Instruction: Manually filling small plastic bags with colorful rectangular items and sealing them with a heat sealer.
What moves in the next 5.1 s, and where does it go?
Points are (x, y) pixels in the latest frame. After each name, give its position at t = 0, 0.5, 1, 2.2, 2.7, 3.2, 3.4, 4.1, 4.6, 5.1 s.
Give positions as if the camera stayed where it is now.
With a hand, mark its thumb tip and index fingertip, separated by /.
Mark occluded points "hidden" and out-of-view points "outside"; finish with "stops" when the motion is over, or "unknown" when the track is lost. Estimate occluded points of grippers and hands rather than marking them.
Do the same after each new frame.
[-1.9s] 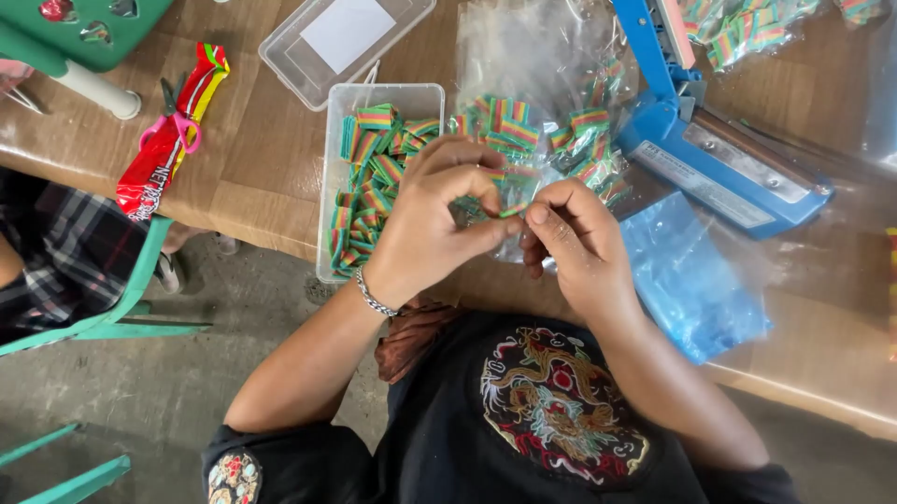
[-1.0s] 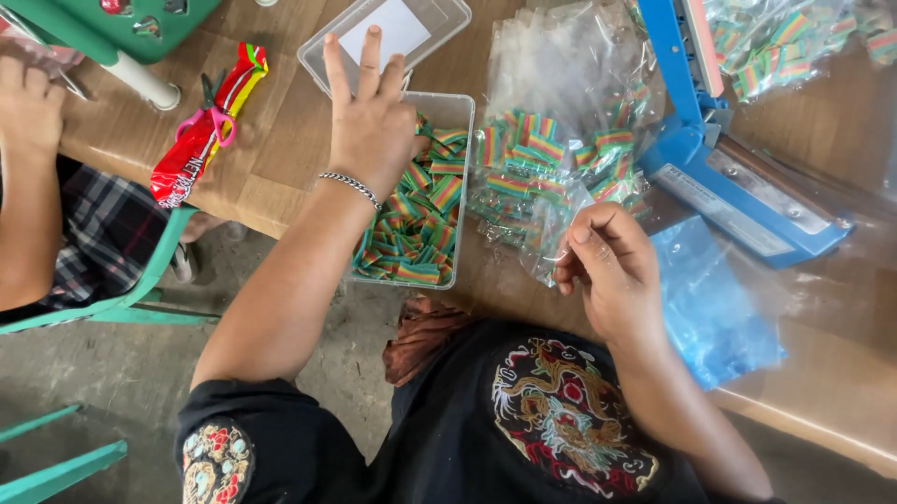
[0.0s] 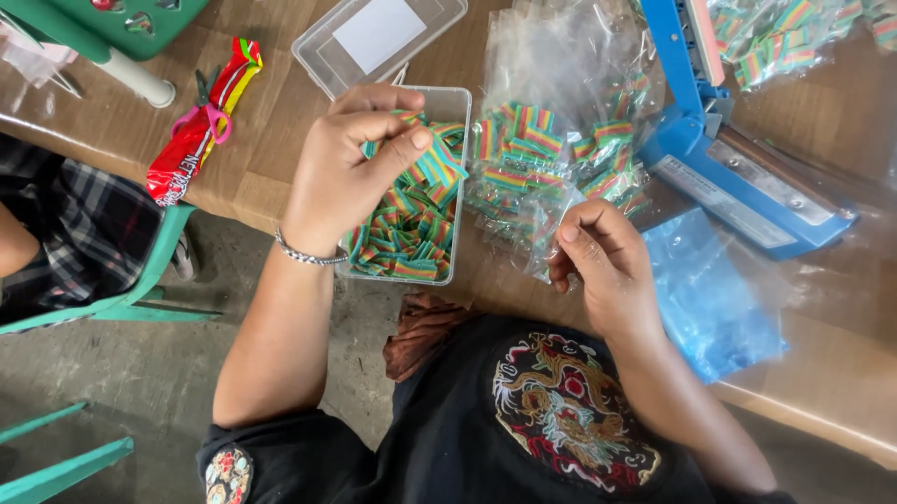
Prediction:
small clear plastic bag: (547, 235) (544, 230) (558, 235) (562, 231) (558, 231) (562, 230) (570, 220) (602, 85) (576, 81) (576, 81)
rainbow striped candy piece: (439, 162) (548, 217) (559, 226) hidden hidden hidden hidden hidden hidden hidden
rainbow striped candy piece: hidden hidden hidden hidden (412, 129) (575, 238) (570, 243) hidden hidden hidden
left hand: (424, 135)/(412, 161) (535, 208)/(534, 205) (549, 199)/(514, 213) (391, 136)/(388, 141) (412, 129)/(398, 137) (594, 224)/(542, 224) (600, 296)/(573, 243) (580, 41)/(577, 48) (509, 72)/(517, 26) (452, 235)/(460, 198)
right hand: (564, 228)/(564, 244) (574, 225)/(574, 240) (596, 224)/(594, 238) (600, 222)/(601, 236) (596, 228)/(596, 244) (600, 227)/(596, 240) (607, 227)/(603, 241) (668, 229)/(665, 217) (724, 255)/(727, 243) (740, 262)/(756, 261)

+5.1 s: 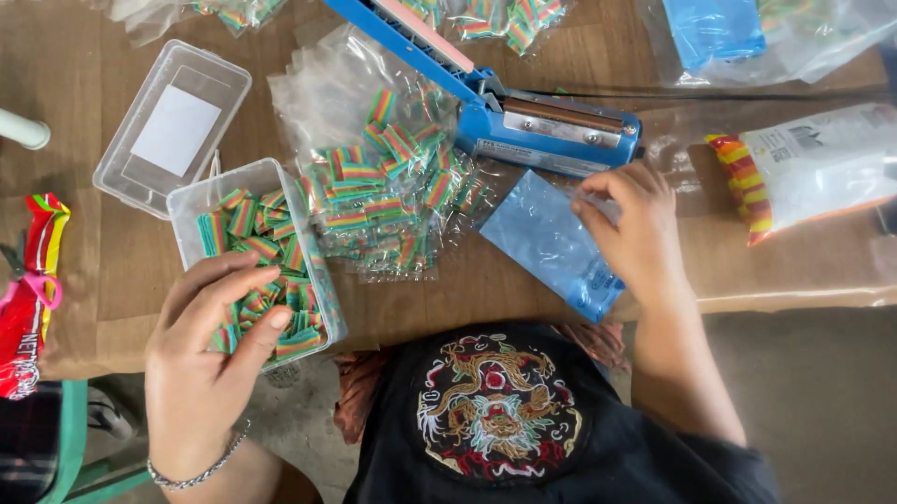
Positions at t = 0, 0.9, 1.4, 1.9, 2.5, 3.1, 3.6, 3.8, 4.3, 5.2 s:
small clear plastic bag: hidden (468, 238) (477, 250) outside hidden hidden hidden hidden hidden hidden
small clear plastic bag: hidden hidden hidden hidden hidden hidden (526, 144) (468, 215) (455, 264) (452, 249)
left hand: (280, 309)/(270, 273) (423, 267)/(416, 277) (420, 279)/(417, 256) (413, 315)/(418, 287) (375, 318)/(382, 296) (417, 312)/(421, 287) (432, 286)/(407, 215) (447, 270)/(490, 231) (453, 289)/(463, 284) (488, 310)/(453, 279)
right hand: (575, 202)/(584, 195) (508, 201)/(446, 210) (505, 232)/(518, 221) outside outside (562, 255)/(567, 226) (630, 190)/(614, 201) (578, 195)/(563, 205) (509, 265)/(488, 235) (470, 284)/(496, 287)

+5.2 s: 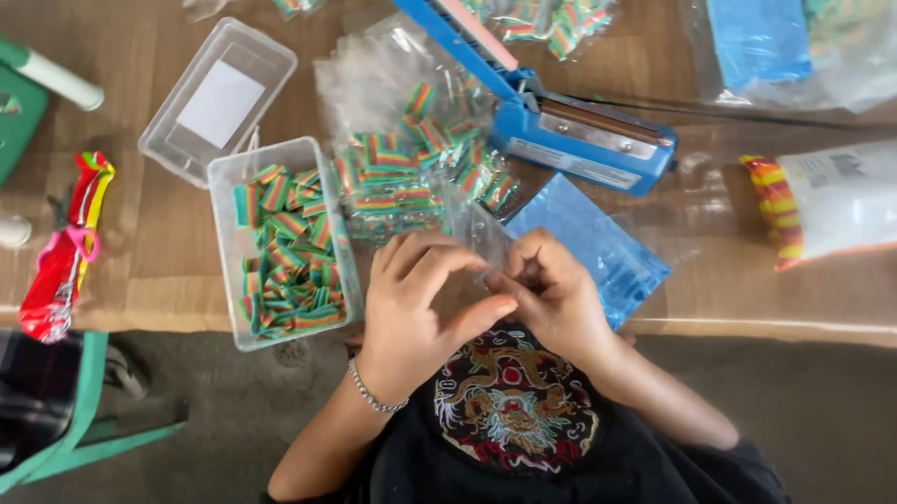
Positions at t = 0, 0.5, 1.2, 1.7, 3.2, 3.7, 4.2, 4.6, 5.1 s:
small clear plastic bag: (479, 238) (461, 242) (412, 242) (416, 240) (398, 248) (412, 243) (415, 248) (415, 248) (411, 255)
left hand: (510, 300)/(478, 267) (478, 275)/(465, 270) (269, 235)/(282, 203) (278, 238)/(281, 233) (403, 233)/(367, 238) (225, 211)/(236, 211) (338, 240)/(300, 249) (290, 230)/(261, 228) (287, 258)/(287, 254)
right hand: (492, 276)/(518, 281) (486, 281)/(493, 251) (437, 217)/(439, 212) (443, 224)/(442, 219) (412, 225)/(416, 219) (436, 213)/(439, 207) (439, 225)/(444, 221) (441, 225)/(443, 220) (435, 233)/(435, 223)

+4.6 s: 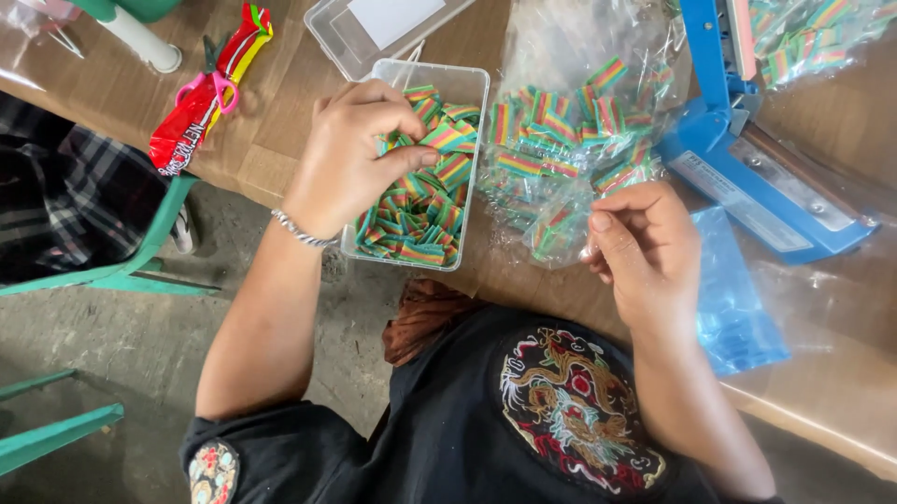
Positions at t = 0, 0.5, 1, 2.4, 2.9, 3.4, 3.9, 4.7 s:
rainbow striped candy piece: (440, 140) (462, 159) (558, 224) hidden hidden hidden hidden hidden
left hand: (438, 159)/(414, 147) (455, 189)/(452, 184) (565, 253)/(527, 237) (441, 205)/(433, 199) (412, 170)/(405, 164) (419, 170)/(415, 160) (421, 178)/(400, 175) (461, 191)/(451, 189)

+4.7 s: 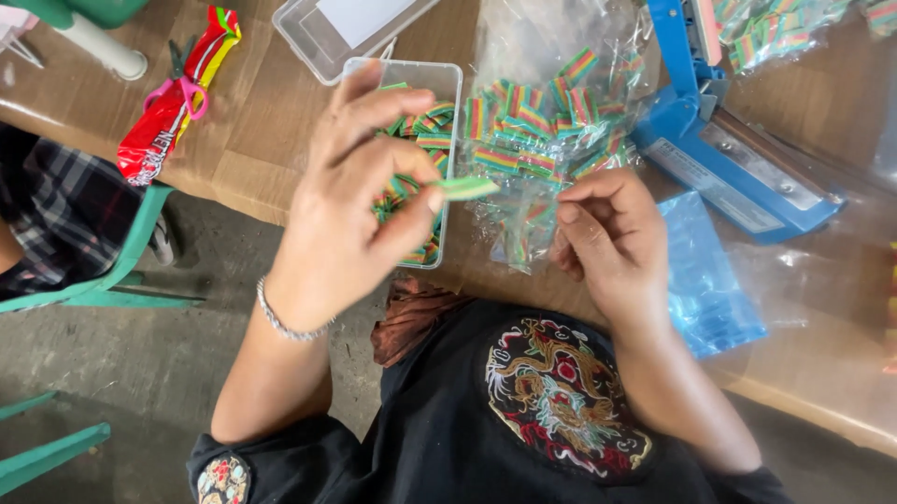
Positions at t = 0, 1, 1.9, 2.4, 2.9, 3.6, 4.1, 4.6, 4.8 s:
small clear plastic bag: (526, 227) (573, 217) (588, 95) (576, 91) (563, 88) stops
small clear plastic bag: (771, 284) (771, 284) (771, 284) (771, 284) (771, 284) (771, 284) outside (885, 208) (885, 208)
left hand: (436, 188)/(426, 186) (571, 304)/(542, 250) (534, 56)/(525, 70) (565, 122)/(572, 101) (529, 205)/(548, 171) (507, 230)/(507, 197) (551, 284)/(567, 262) (543, 288)/(557, 265) (551, 298)/(564, 274)
right hand: (565, 205)/(570, 203) (613, 203)/(617, 182) (604, 186)/(646, 129) (536, 244)/(548, 179) (551, 216)/(575, 141) (702, 362)/(770, 297) outside (835, 260)/(862, 227) (717, 325)/(808, 287)

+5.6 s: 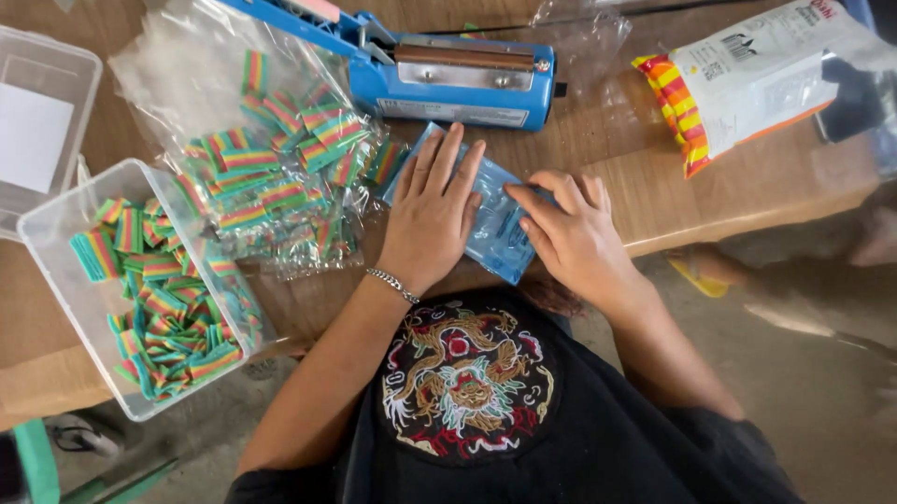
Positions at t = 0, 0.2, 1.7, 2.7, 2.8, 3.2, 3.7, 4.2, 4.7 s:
blue pack of plastic bags: (474, 207) (472, 206) (470, 205) (474, 216) (473, 216) (474, 216) (474, 216) (483, 225) (486, 227)
left hand: (476, 188)/(484, 142) (477, 191)/(482, 143) (477, 193)/(482, 143) (511, 160)/(478, 141) (513, 161)/(479, 141) (506, 155)/(479, 142) (504, 156)/(480, 148) (513, 160)/(490, 161) (513, 163)/(490, 163)
right hand: (524, 218)/(511, 189) (524, 212)/(511, 178) (507, 224)/(525, 208) (542, 216)/(533, 224) (541, 216)/(532, 227) (555, 222)/(536, 230) (507, 264)/(525, 253) (525, 293)/(542, 297) (528, 277)/(553, 254)

